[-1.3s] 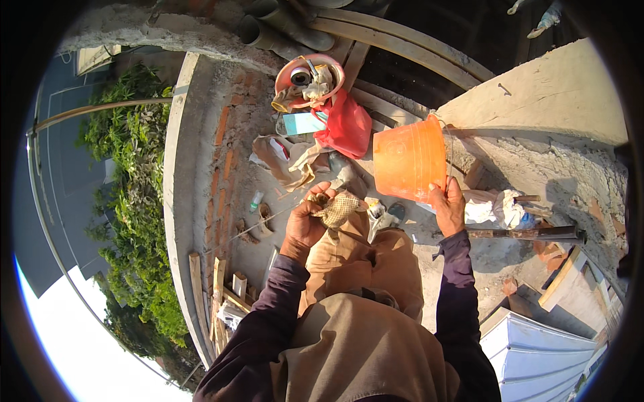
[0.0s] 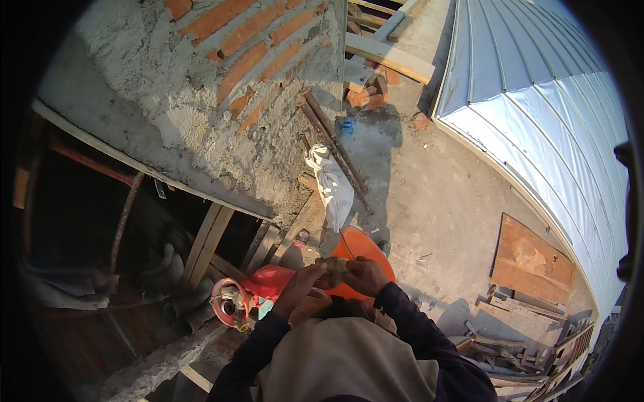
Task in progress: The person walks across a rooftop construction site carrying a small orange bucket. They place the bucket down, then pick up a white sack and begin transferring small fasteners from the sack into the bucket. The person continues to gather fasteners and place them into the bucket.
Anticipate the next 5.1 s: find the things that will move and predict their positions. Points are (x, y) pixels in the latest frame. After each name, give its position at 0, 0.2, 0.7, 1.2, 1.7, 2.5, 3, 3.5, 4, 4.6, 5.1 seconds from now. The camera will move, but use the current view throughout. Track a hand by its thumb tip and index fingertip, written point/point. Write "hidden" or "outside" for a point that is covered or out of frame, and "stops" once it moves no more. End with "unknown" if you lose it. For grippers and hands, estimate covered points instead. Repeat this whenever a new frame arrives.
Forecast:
small orange bucket: (360, 259) (392, 247) (452, 231) (480, 224) (481, 173) (491, 157) (505, 168) (497, 172) (498, 236) (504, 203) (509, 227)
beige knit work glove: (335, 271) (365, 264) (428, 198) (469, 195) (483, 153) (484, 127) (498, 140) (499, 137) (495, 154) (489, 178) (496, 221)
left hand: (323, 266)/(326, 274) (370, 251)/(366, 260) (423, 202)/(424, 201) (463, 195)/(459, 187) (482, 150)/(479, 153) (478, 118)/(477, 117) (491, 140)/(488, 141) (501, 133)/(501, 139) (473, 134)/(466, 142) (503, 187)/(494, 193) (508, 219)/(501, 226)
right hand: (345, 276)/(350, 272) (366, 269)/(367, 262) (442, 214)/(432, 222) (474, 201)/(470, 206) (477, 158)/(473, 166) (485, 138)/(482, 142) (503, 143)/(500, 144) (496, 171)/(495, 172) (497, 229)/(497, 228) (493, 185)/(494, 185) (487, 300)/(485, 301)

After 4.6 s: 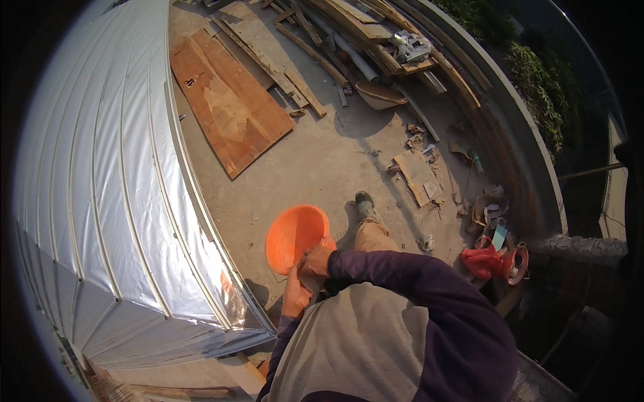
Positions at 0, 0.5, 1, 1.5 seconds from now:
small orange bucket: (299, 239) (290, 196) (297, 149) (298, 102)
beige knit work glove: (310, 283) (308, 218) (302, 164) (306, 129)
left hand: (293, 262)/(305, 259) (290, 208)/(301, 204) (294, 153)/(304, 156) (295, 115)/(298, 121)
right hand: (311, 274)/(305, 271) (391, 153)/(388, 151) (432, 154)/(430, 157) (415, 95)/(414, 99)

